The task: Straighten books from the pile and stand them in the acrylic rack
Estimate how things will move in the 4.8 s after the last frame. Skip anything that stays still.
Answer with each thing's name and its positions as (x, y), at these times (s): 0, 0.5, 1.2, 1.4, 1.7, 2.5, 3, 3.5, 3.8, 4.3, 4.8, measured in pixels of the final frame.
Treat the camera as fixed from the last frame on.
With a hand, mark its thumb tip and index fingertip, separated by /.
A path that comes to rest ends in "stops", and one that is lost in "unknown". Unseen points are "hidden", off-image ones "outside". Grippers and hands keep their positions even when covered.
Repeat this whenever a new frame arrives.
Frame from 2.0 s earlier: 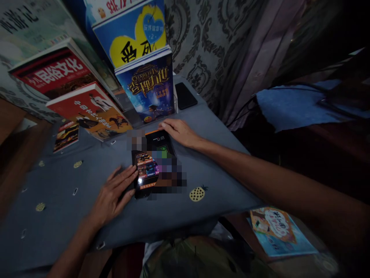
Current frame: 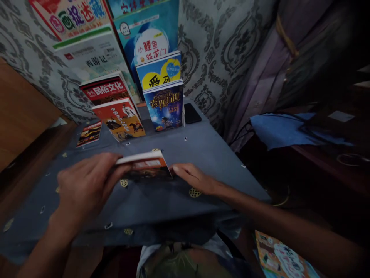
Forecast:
black and orange book with lion cover: (145, 167) (158, 158) (159, 162) stops
left hand: (123, 167)/(124, 158) (145, 133)/(146, 135) (143, 154)/(146, 148) (141, 154)/(145, 150) (143, 154)/(146, 148) (144, 152)/(149, 146) (160, 150)/(169, 144) (167, 164)/(179, 161) (169, 176)/(182, 172) (169, 183)/(184, 178) (150, 157)/(158, 152)
right hand: (170, 167)/(166, 179) (171, 165)/(178, 168) (150, 157)/(141, 152) (144, 156)/(136, 146) (150, 154)/(143, 145) (165, 134)/(159, 133) (164, 134)/(159, 133) (164, 137)/(158, 136) (164, 138)/(158, 136) stops

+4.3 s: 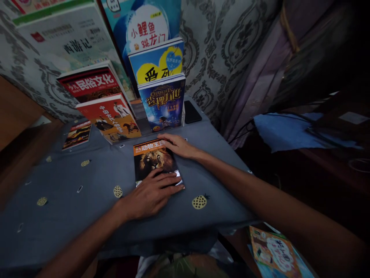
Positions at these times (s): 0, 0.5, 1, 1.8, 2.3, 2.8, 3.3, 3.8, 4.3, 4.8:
left hand: (169, 194)/(186, 188) (146, 162)/(156, 156) (136, 159)/(142, 152) (132, 204)/(144, 196) (155, 206)/(167, 197) (181, 203)/(190, 191) (175, 192)/(182, 178) (160, 172)/(162, 155) (157, 171)/(152, 152) (161, 175)/(153, 153)
right hand: (161, 141)/(155, 138) (161, 143)/(155, 139) (161, 144)/(155, 139) (162, 146)/(155, 143) (162, 146)/(156, 144) (162, 147)/(156, 144) (160, 148)/(154, 144) (160, 149)/(154, 144) (149, 166)/(146, 154) (157, 171)/(148, 160)

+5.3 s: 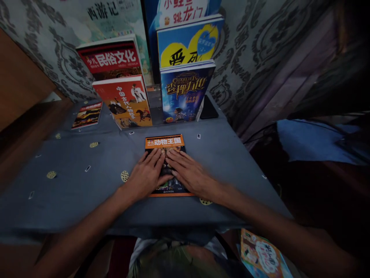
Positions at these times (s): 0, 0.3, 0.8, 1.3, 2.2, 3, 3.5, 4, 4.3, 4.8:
black and orange book with lion cover: (168, 165) (166, 165) (163, 165) (151, 158) (146, 157) (149, 156) (147, 156) (148, 157) (149, 155) (157, 155)
left hand: (171, 175)/(166, 154) (166, 171)/(165, 155) (160, 165)/(165, 154) (158, 156)/(161, 157) (168, 162)/(166, 158) (167, 161)/(168, 160) (165, 162)/(168, 159) (170, 161)/(166, 158) (164, 154)/(160, 144) (157, 144)/(151, 142)
right hand: (172, 171)/(161, 159) (174, 187)/(164, 169) (168, 209)/(155, 182) (138, 209)/(128, 181) (174, 150)/(170, 156) (182, 141)/(179, 147) (183, 144)/(179, 151) (179, 153)/(176, 157) (179, 152)/(176, 153) (174, 136)/(171, 136)

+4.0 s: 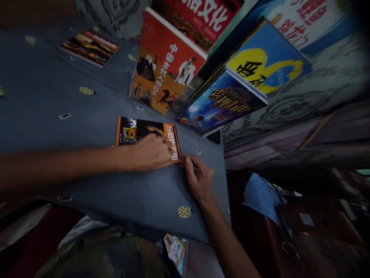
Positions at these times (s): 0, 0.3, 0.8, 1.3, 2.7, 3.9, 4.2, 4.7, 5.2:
black and orange book with lion cover: (149, 142) (149, 140) (156, 145) (158, 143) stops
left hand: (170, 160)/(165, 154) (166, 149)/(165, 136) (164, 135)/(157, 128) (165, 176)/(169, 159) unknown
right hand: (186, 158)/(177, 159) (185, 156)/(178, 155) (184, 137)/(179, 134) (182, 138)/(178, 133) (184, 164)/(177, 158) (175, 174)/(171, 181) (176, 173)/(173, 182) (179, 171)/(174, 181) (177, 166)/(171, 162)

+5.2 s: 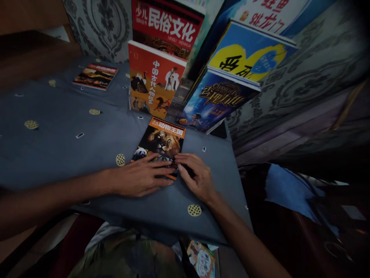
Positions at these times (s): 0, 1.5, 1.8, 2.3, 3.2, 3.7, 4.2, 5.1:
black and orange book with lion cover: (160, 148) (164, 145) (167, 145) (171, 124) (152, 81) (159, 61) (151, 85) (153, 88)
left hand: (160, 187)/(172, 185) (162, 117)/(161, 124) (163, 115)/(163, 123) (145, 94)/(156, 95) (119, 56)/(131, 56) (130, 33)/(140, 51) (133, 66)/(133, 68) (132, 69)/(133, 75)
right hand: (179, 165)/(173, 163) (167, 157)/(172, 139) (179, 151)/(186, 135) (191, 138)/(187, 128) (179, 104)/(173, 104) (182, 82)/(176, 81) (172, 98)/(170, 94) (170, 105)/(172, 92)

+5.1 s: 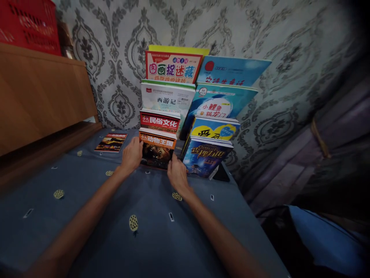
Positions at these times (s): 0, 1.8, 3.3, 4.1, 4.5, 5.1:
dark book with red title band and golden picture: (111, 143) (112, 142) (109, 175) (179, 204) (179, 203) (176, 202)
left hand: (140, 142)/(141, 144) (119, 151)/(118, 151) (107, 159)/(109, 154) (151, 197)/(151, 193) (162, 192)/(166, 185) (163, 193)/(166, 184)
right hand: (171, 162)/(171, 151) (168, 195)/(162, 188) (167, 195)/(160, 189) (164, 201)/(155, 192) (165, 200)/(163, 185) (182, 198)/(184, 185)

